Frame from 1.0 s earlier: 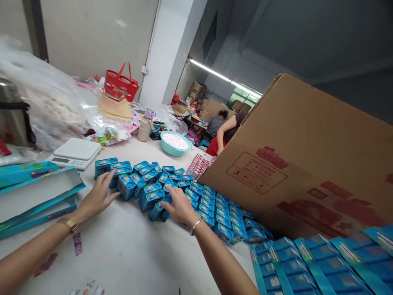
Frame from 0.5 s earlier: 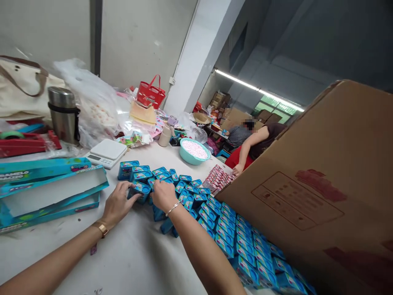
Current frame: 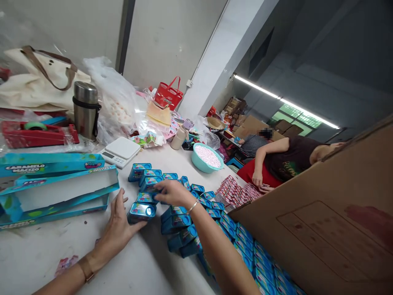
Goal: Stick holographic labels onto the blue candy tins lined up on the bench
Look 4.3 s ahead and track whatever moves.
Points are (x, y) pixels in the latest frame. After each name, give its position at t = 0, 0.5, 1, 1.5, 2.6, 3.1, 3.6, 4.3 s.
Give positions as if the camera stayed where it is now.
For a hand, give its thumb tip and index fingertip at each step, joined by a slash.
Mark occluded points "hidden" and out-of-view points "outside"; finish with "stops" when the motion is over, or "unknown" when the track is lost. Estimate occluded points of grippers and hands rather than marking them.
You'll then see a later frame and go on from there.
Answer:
bunch of five blue candy tins: (145, 197) (145, 191) (101, 267) (100, 288) (95, 293) (99, 287) (103, 285) (103, 285)
bunch of three blue candy tins: (179, 231) (179, 231) (179, 231) (179, 231) (179, 231) (179, 231) (179, 231) (181, 244)
left hand: (145, 216)/(126, 190) (150, 209)/(135, 184) outside/(105, 244) (90, 219)/(112, 226) (141, 281)/(151, 290) (136, 273)/(147, 289) (164, 206)/(163, 206) (171, 229)/(185, 213)
right hand: (154, 194)/(151, 184) (139, 169)/(142, 169) (138, 228)/(145, 226) outside/(164, 270) outside outside/(39, 277) outside/(161, 291) (188, 265)/(188, 233)

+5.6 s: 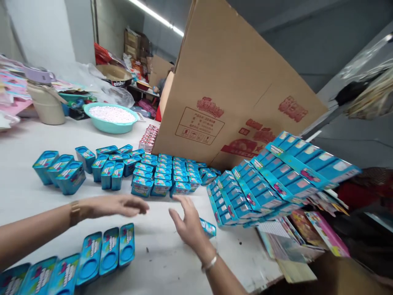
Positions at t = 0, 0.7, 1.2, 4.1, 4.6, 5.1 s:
bunch of blue candy tins: (143, 179) (136, 188) (137, 212) (156, 247) stops
left hand: (141, 210)/(149, 207) (143, 177)/(138, 183) (139, 215)/(141, 208) (174, 186)/(165, 185) (172, 195)/(167, 191) (196, 195)/(185, 189)
right hand: (172, 207)/(171, 195) (134, 166)/(142, 163) (148, 195)/(152, 192) (210, 222)/(213, 210) (204, 217)/(206, 212) (197, 207)/(200, 187)

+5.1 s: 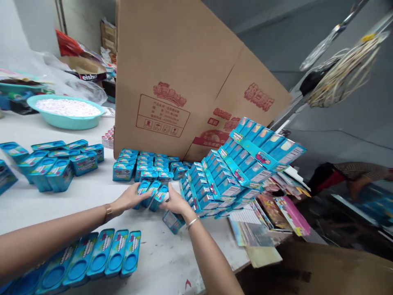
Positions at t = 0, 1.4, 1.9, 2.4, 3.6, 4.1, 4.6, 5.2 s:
bunch of blue candy tins: (152, 195) (166, 245) (160, 254) (149, 247) stops
bunch of three blue candy tins: (5, 175) (5, 175) (5, 175) (5, 175) outside outside outside outside
bunch of three blue candy tins: (47, 172) (47, 172) (47, 172) (52, 183) (23, 202) (5, 200) (5, 206) outside
left hand: (153, 191)/(147, 186) (145, 251)/(186, 239) (176, 239)/(174, 230) (53, 173)/(47, 156) outside outside outside unknown
right hand: (157, 204)/(165, 183) (208, 240)/(215, 229) (175, 245)/(173, 232) (147, 202)/(148, 189) outside outside/(4, 176) outside/(10, 178) unknown

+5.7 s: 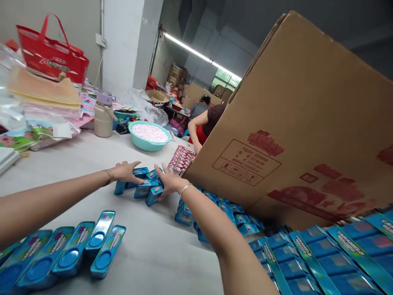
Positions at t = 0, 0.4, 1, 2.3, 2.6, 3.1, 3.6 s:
bunch of three blue candy tins: (98, 242) (98, 242) (98, 242) (98, 242) (98, 242) (94, 251) (77, 254)
bunch of blue candy tins: (130, 181) (123, 194) (121, 192) (140, 261) (141, 246) (132, 249) (124, 252)
bunch of blue candy tins: (151, 191) (141, 204) (143, 203) (192, 261) (181, 255) (171, 261) (170, 269)
left hand: (145, 182)/(139, 161) (146, 182)/(144, 176) (122, 206)/(136, 179) (122, 278)/(174, 276) (130, 247)/(160, 210) (143, 230)/(140, 237) (101, 225)/(97, 232)
right hand: (162, 204)/(155, 166) (137, 218)/(143, 178) (140, 220)/(139, 182) (182, 259)/(203, 238) (171, 258)/(189, 236) (177, 266)/(184, 246) (125, 248)/(130, 224)

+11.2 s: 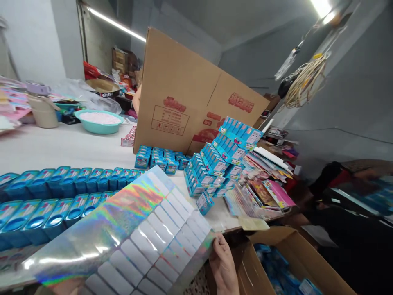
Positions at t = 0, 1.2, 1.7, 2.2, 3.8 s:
holographic label sheet: (132, 238) outside outside outside (131, 265)
right hand: (215, 239)/(213, 243) (187, 183)/(190, 169) outside/(196, 265) (177, 278)/(172, 282) (116, 246)/(109, 239)

